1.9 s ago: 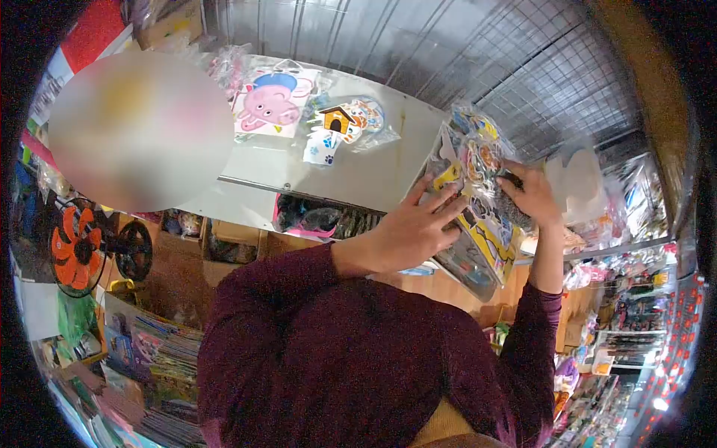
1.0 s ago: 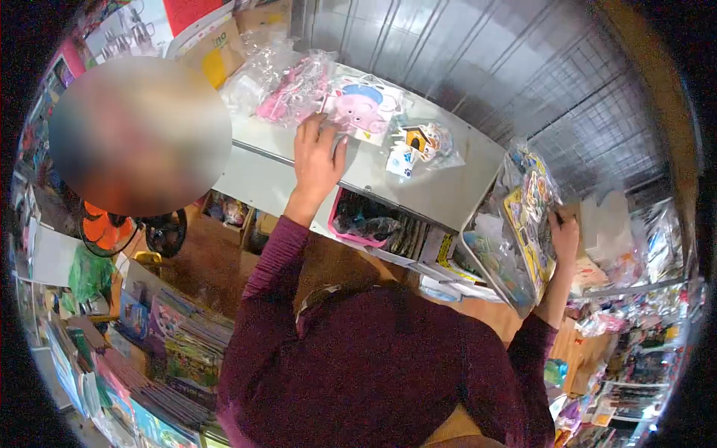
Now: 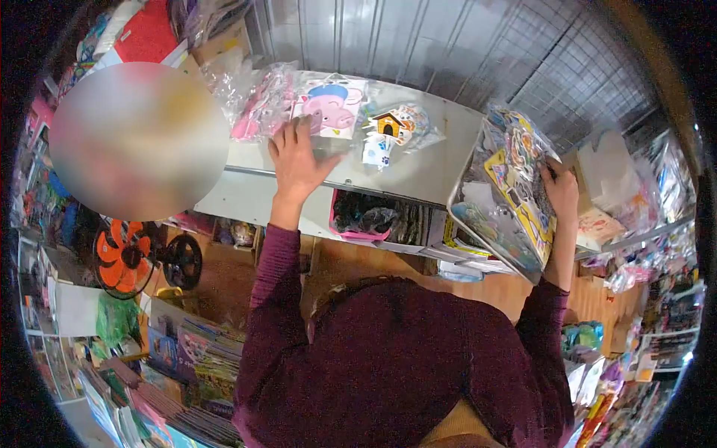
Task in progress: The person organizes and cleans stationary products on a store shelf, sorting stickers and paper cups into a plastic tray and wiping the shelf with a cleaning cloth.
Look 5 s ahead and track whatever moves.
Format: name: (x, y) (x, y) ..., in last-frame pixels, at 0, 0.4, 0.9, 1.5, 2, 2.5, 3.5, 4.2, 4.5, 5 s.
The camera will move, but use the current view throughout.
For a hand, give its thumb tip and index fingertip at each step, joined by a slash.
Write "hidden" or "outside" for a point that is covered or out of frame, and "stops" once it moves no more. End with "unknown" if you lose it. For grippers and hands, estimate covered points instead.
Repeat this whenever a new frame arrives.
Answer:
Peppa Pig sticker pack: (328, 109) (335, 100) (340, 84) (379, 45) (543, 180) (549, 194) stops
doghouse sticker pack: (392, 131) (392, 131) (392, 131) (392, 131) (392, 131) (392, 131) (401, 134) (542, 136) (534, 166) (534, 168)
gray cleaning cloth: (547, 174) (546, 171) (547, 171) (547, 171) (572, 205) (586, 224) (560, 188) (581, 275) (573, 282) (520, 289)
left hand: (331, 149)/(310, 119) (337, 138)/(337, 100) (315, 110)/(314, 89) (354, 65)/(353, 59) (506, 189)/(543, 184) (501, 188)/(540, 191) (399, 149)/(379, 128) (538, 137)/(550, 121) (526, 152)/(537, 129) (462, 167)/(458, 159)
right hand: (541, 165)/(548, 160) (541, 165)/(548, 161) (542, 167)/(549, 161) (541, 169)/(548, 163) (582, 191)/(581, 185) (605, 213)/(601, 211) (555, 189)/(562, 181) (592, 276)/(588, 274) (583, 283)/(579, 281) (531, 275)/(532, 267)

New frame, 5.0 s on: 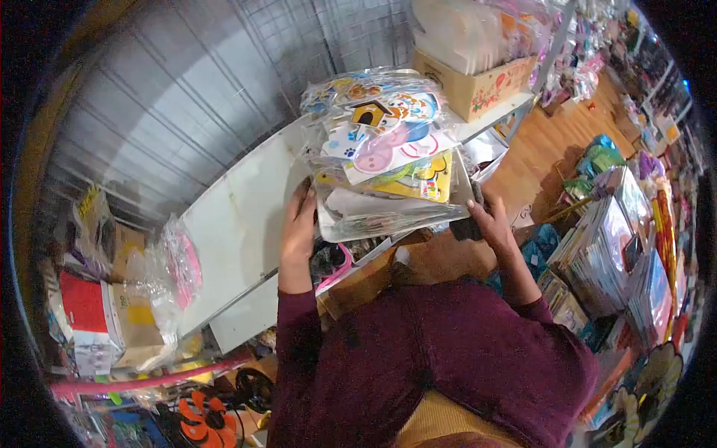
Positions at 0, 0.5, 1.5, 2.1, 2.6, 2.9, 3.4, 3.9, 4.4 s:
Peppa Pig sticker pack: (394, 150) (394, 150) (395, 117) (401, 105) (389, 116) stops
doghouse sticker pack: (376, 115) (373, 115) (371, 93) (377, 85) (365, 94) stops
gray cleaning cloth: (468, 222) (456, 231) (463, 193) (461, 179) (501, 144) (433, 126) stops
white plastic tray of stickers: (389, 174) (387, 169) (385, 137) (381, 123) (373, 127) stops
clear plastic bag of pink items: (181, 267) (181, 267) (181, 267) (181, 267) (181, 267) (177, 265) (199, 241) (236, 231) (204, 218)
left hand: (312, 191)/(312, 181) (323, 186)/(322, 168) (331, 169)/(323, 155) (342, 161)/(326, 146) (197, 241)/(172, 243) (200, 262)/(175, 264) (214, 259)/(208, 245) (212, 246)/(181, 250) (160, 203)/(164, 194)
right hand: (465, 204)/(465, 191) (456, 215)/(457, 192) (470, 170)/(474, 157) (475, 146)/(465, 146) (519, 126)/(516, 117) (425, 129)/(434, 109) (420, 130)/(432, 116) (416, 134)/(428, 122) (418, 136)/(429, 124)

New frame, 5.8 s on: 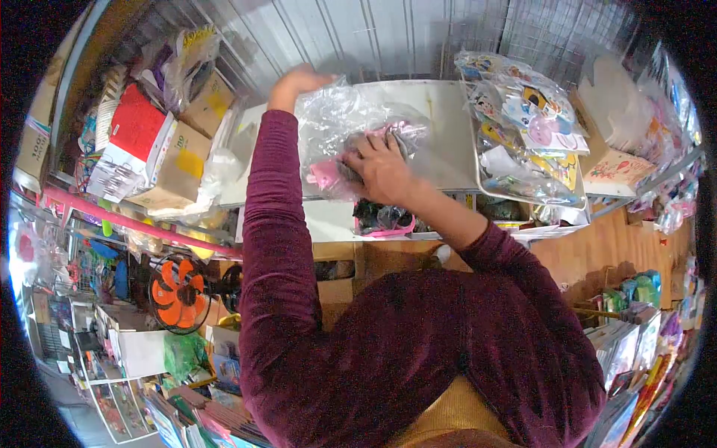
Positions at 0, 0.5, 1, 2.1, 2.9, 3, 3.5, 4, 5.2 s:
gray cleaning cloth: (361, 155) (361, 154) (360, 164) (361, 168) (366, 159) (373, 149) (523, 92) stops
clear plastic bag of pink items: (358, 146) (358, 142) (354, 147) (345, 154) (348, 151) (347, 152) (357, 151) (351, 153) (339, 183)
left hand: (332, 75)/(308, 79) (289, 51)/(282, 54) (330, 77)/(332, 62) (262, 144)/(245, 147) (278, 143)/(273, 141) (277, 144)/(273, 141) (273, 141)/(262, 140) (353, 204)/(340, 169) (282, 185)/(287, 174)
right hand: (354, 180)/(348, 155) (359, 185)/(352, 161) (361, 187)/(352, 160) (359, 186)/(350, 161) (362, 179)/(357, 152) (371, 169)/(367, 139) (525, 90)/(538, 66) (427, 156)/(426, 136) (391, 202)/(388, 175)

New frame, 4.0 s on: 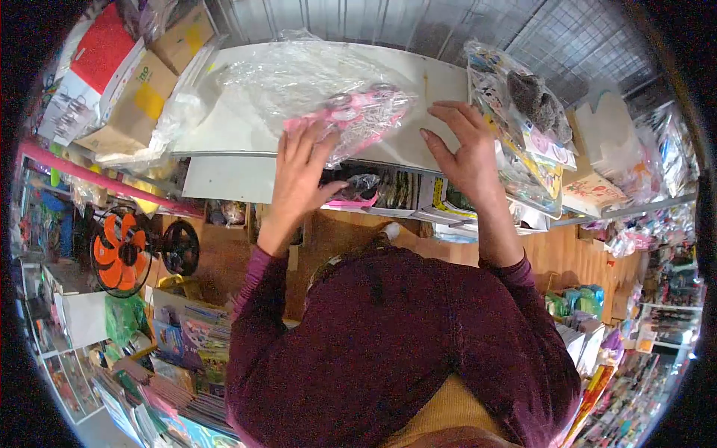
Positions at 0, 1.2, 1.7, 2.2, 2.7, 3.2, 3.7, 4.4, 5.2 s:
gray cleaning cloth: (538, 104) (538, 104) (538, 104) (538, 104) (538, 104) (538, 104) (538, 104) (573, 97) (389, 85)
clear plastic bag of pink items: (342, 112) (318, 145) (334, 114) (328, 104) (325, 112) (335, 94) (353, 97) (326, 97) (326, 97)
left hand: (332, 169)/(328, 127) (254, 136)/(261, 124) (284, 77)/(265, 71) (296, 98)/(286, 66) (280, 114)/(282, 99) (290, 81)/(286, 58) (347, 131)/(356, 91) (284, 120)/(273, 90) (288, 121)/(276, 93)
right hand: (432, 134)/(438, 113) (376, 173)/(378, 144) (386, 117)/(411, 99) (351, 157)/(351, 112) (358, 142)/(363, 106) (408, 136)/(429, 103) (564, 160)/(580, 146) (571, 88)/(577, 76) (373, 88)/(372, 80)

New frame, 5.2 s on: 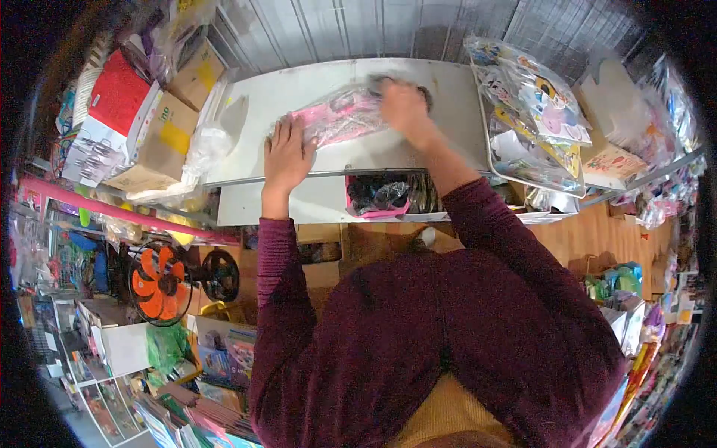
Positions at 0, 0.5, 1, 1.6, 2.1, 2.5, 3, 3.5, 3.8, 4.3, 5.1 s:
gray cleaning cloth: (401, 94) (453, 131) (443, 130) (456, 133) (455, 136) (434, 131) (450, 134) (448, 134) (441, 135) (436, 142) (422, 138)
clear plastic bag of pink items: (339, 116) (363, 113) (362, 55) (565, 108) (546, 94) stops
left hand: (313, 142)/(296, 117) (311, 149)/(302, 116) (313, 81)/(306, 85) (529, 113)/(535, 92) (510, 164)/(524, 101) (499, 181)/(515, 124) (515, 186)/(530, 136) (380, 110)/(364, 83) (330, 127)/(315, 114) (331, 130)/(315, 120) (340, 137)/(328, 125)
right hand: (387, 100)/(384, 91) (436, 142)/(433, 127) (438, 148)/(436, 137) (443, 148)/(446, 135) (437, 146)/(444, 140) (442, 152)/(449, 142) (434, 153)/(437, 136) (432, 153)/(433, 129) (425, 158)/(426, 132) (426, 156)/(425, 133) (421, 148)/(425, 129)

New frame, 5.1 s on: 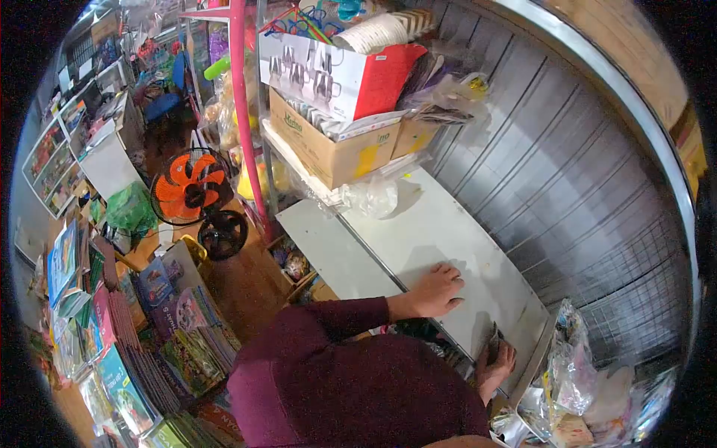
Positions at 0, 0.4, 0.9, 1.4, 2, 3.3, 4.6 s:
gray cleaning cloth: (495, 345) (497, 345) (497, 346) (499, 346) (502, 349) (464, 272) (468, 275)
stack of striped paper cups: (381, 30) (381, 30) (381, 30) (409, 22) (444, 30) (469, 245) (476, 251)
left hand: (458, 301)/(459, 286) (446, 294)/(454, 285) (355, 81)/(342, 53) (407, 34)/(389, 7) (430, 47)/(430, 2) (450, 268)/(462, 244) (455, 261)/(465, 252)
right hand: (488, 350)/(501, 341) (490, 348)/(502, 341) (492, 348)/(502, 342) (493, 352)/(504, 345) (492, 354)/(507, 345) (442, 294)/(465, 275) (444, 294)/(475, 276)

